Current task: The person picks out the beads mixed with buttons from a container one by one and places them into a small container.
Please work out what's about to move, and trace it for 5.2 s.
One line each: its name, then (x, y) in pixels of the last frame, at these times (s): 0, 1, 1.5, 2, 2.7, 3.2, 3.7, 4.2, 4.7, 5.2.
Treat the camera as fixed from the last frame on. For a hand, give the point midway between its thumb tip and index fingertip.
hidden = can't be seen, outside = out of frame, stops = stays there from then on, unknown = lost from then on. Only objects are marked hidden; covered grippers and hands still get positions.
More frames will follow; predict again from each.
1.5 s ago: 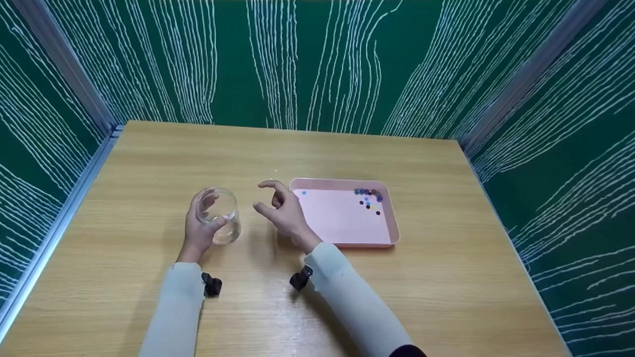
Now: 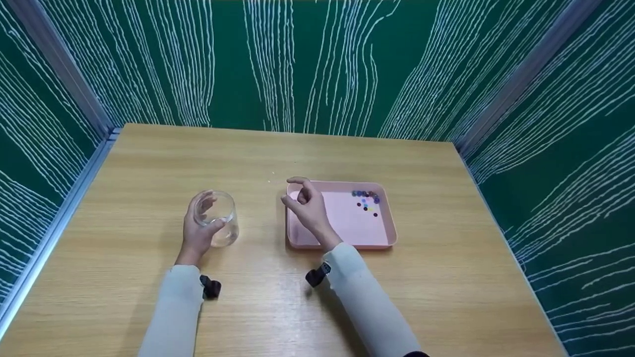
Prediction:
right hand: (297, 188) (314, 186) (323, 185) (334, 186) (344, 184) (355, 186) (365, 188) (375, 189) (379, 190) (385, 193)

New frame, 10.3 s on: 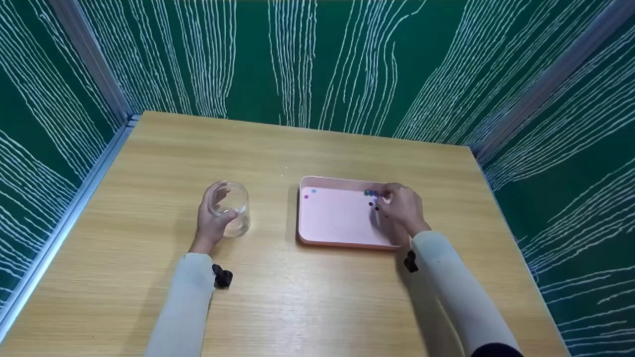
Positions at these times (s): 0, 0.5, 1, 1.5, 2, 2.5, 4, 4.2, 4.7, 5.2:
purple-blue bead: (377, 197) (374, 197) (365, 195) (353, 195) (343, 196) (335, 195) (282, 194) (272, 195) (256, 196) (246, 198)
right hand: (392, 195) (388, 194) (376, 193) (365, 193) (356, 195) (348, 194) (295, 192) (285, 193) (267, 194) (258, 197)

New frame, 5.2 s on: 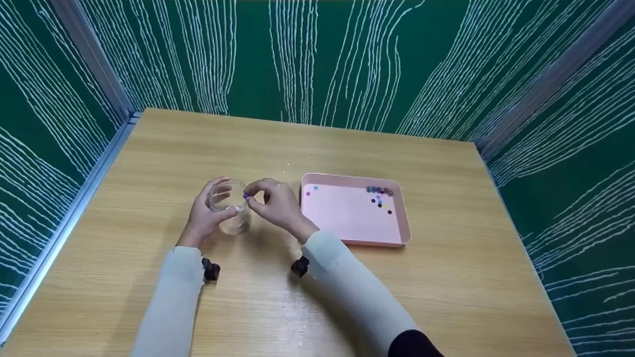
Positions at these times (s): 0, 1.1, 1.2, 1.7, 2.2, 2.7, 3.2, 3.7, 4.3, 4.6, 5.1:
purple-blue bead: (246, 195) (246, 197) (246, 196) (243, 203) (240, 209) (240, 209) (240, 209) (240, 209) (240, 209) (240, 209) hidden
right hand: (260, 194) (257, 195) (258, 195) (258, 196) (267, 195) (281, 191) (294, 191) (304, 191) (317, 190) (323, 189) (336, 189)

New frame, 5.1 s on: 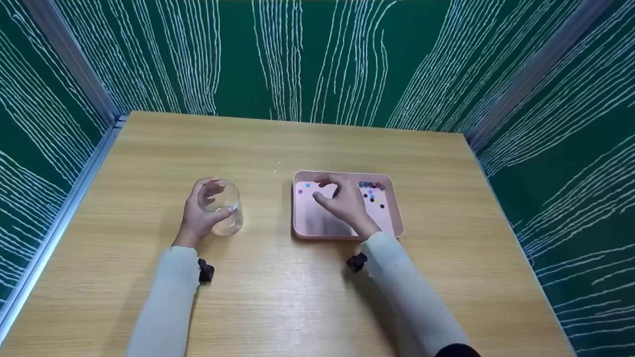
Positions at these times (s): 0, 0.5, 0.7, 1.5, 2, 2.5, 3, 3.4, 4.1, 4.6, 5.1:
right hand: (328, 185) (341, 188) (344, 189) (361, 189) (376, 191) (384, 189) (392, 188) stops

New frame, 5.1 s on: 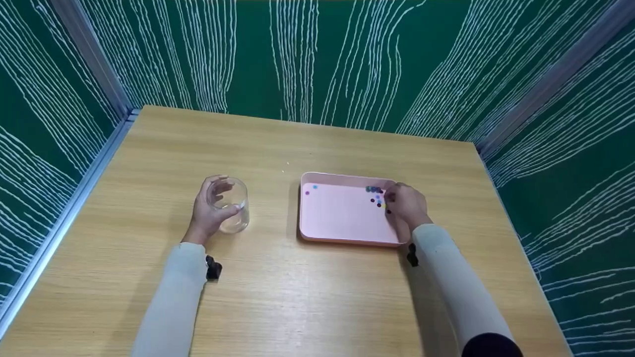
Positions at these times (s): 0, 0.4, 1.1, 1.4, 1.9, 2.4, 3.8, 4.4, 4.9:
dark red bead: hidden (387, 192) (386, 192) (386, 192) (388, 192) (388, 192) (376, 190) (365, 189) (358, 188)
right hand: (400, 198) (400, 198) (399, 196) (399, 196) (400, 196) (403, 194) (387, 188) (377, 187) (370, 188)

